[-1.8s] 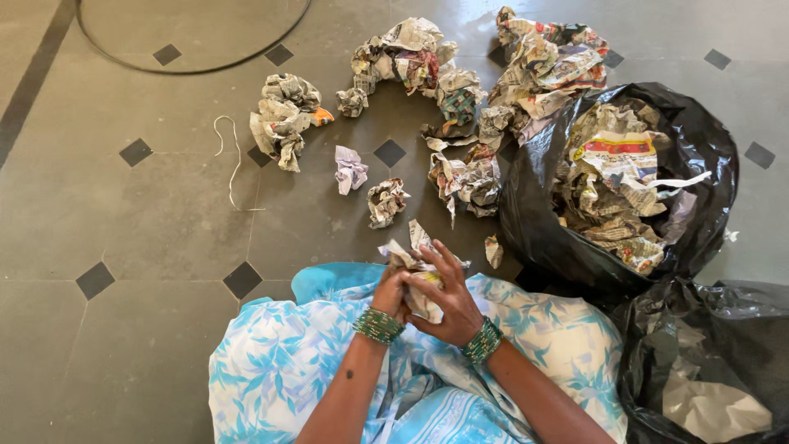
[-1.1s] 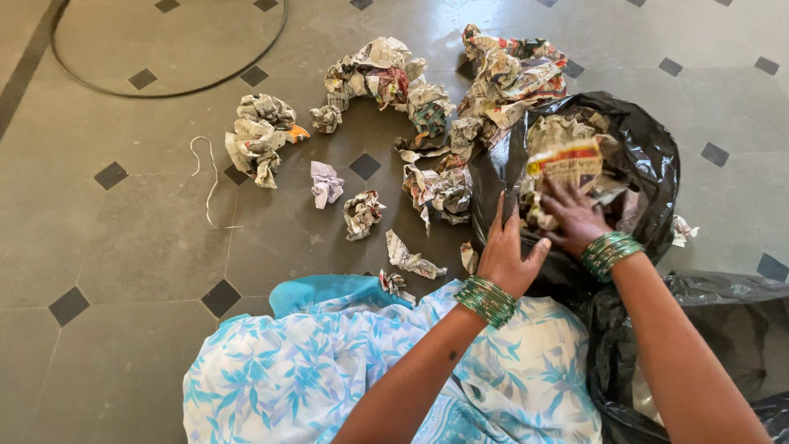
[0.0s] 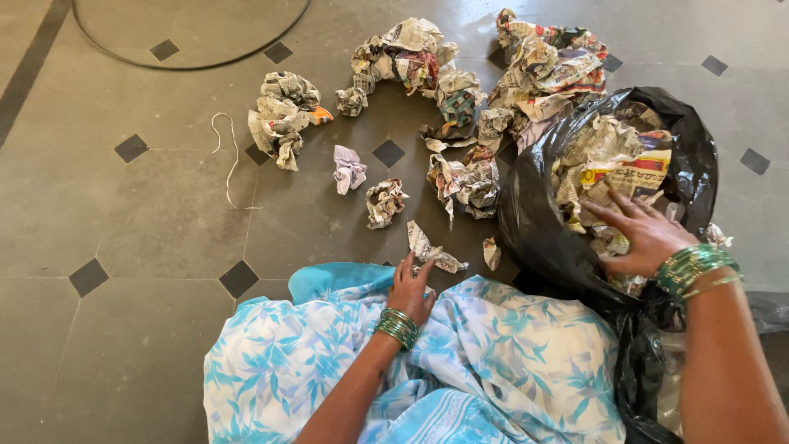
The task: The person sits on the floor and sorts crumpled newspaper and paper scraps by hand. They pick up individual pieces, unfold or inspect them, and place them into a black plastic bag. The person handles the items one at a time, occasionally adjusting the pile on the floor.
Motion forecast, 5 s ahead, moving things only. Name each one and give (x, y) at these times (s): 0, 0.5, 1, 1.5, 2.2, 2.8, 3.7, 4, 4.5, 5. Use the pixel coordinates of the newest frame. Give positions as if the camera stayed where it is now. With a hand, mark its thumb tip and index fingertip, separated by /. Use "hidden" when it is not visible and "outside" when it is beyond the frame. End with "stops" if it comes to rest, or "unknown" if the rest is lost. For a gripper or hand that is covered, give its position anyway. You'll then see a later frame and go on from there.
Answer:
crumpled newspaper piece with yellow and red corner: (385, 202) (385, 202) (386, 192) (404, 235) (413, 259) (412, 246) (421, 240) (417, 234) (408, 251) (392, 261)
narrow torn newspaper scrap: (432, 252) (432, 252) (413, 235) (404, 224) stops
left hand: (433, 295)/(432, 259) (423, 293)/(428, 272) (405, 241)/(399, 213) (394, 254)/(381, 238) (389, 266)/(386, 257) (378, 242)/(372, 237) (364, 234)/(364, 222) (343, 233)/(343, 225) (364, 230)/(371, 228) (351, 228)/(360, 225)
right hand: (599, 266)/(586, 204) (454, 245)/(450, 220) (433, 259)/(426, 237) (429, 258)/(426, 232) (437, 269)/(435, 257) (449, 247)/(454, 236) (483, 229)/(482, 225) (494, 224)/(494, 220) (466, 228)/(474, 210) (424, 262)/(429, 263)

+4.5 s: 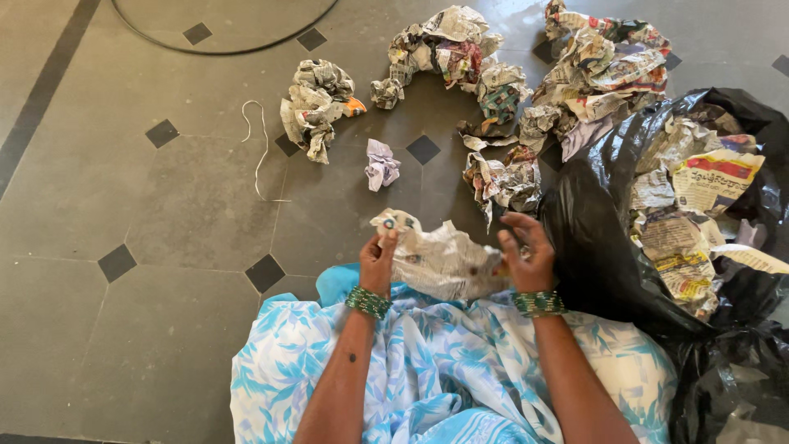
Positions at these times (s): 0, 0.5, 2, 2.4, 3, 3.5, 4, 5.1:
crumpled newspaper piece with yellow and red corner: (441, 260) (423, 269) (436, 261) (442, 262) (450, 292) (756, 300) (647, 222) hidden
narrow torn newspaper scrap: (458, 250) (458, 250) (458, 250) (458, 250) (458, 250) (458, 250) (458, 250) (479, 281)
left hand: (392, 233)/(400, 230) (379, 231)/(388, 227) (424, 259)/(431, 226) (424, 260)/(439, 245) (426, 279)/(446, 275) (597, 295)/(604, 259) (619, 279)/(593, 228) (489, 297)/(490, 262)
right hand: (502, 235)/(511, 217) (454, 269)/(458, 269) (457, 263)/(471, 228) (456, 261)/(467, 220) (431, 289)/(435, 275) (725, 243)/(706, 265) (603, 262)/(620, 188) (624, 264)/(633, 194)

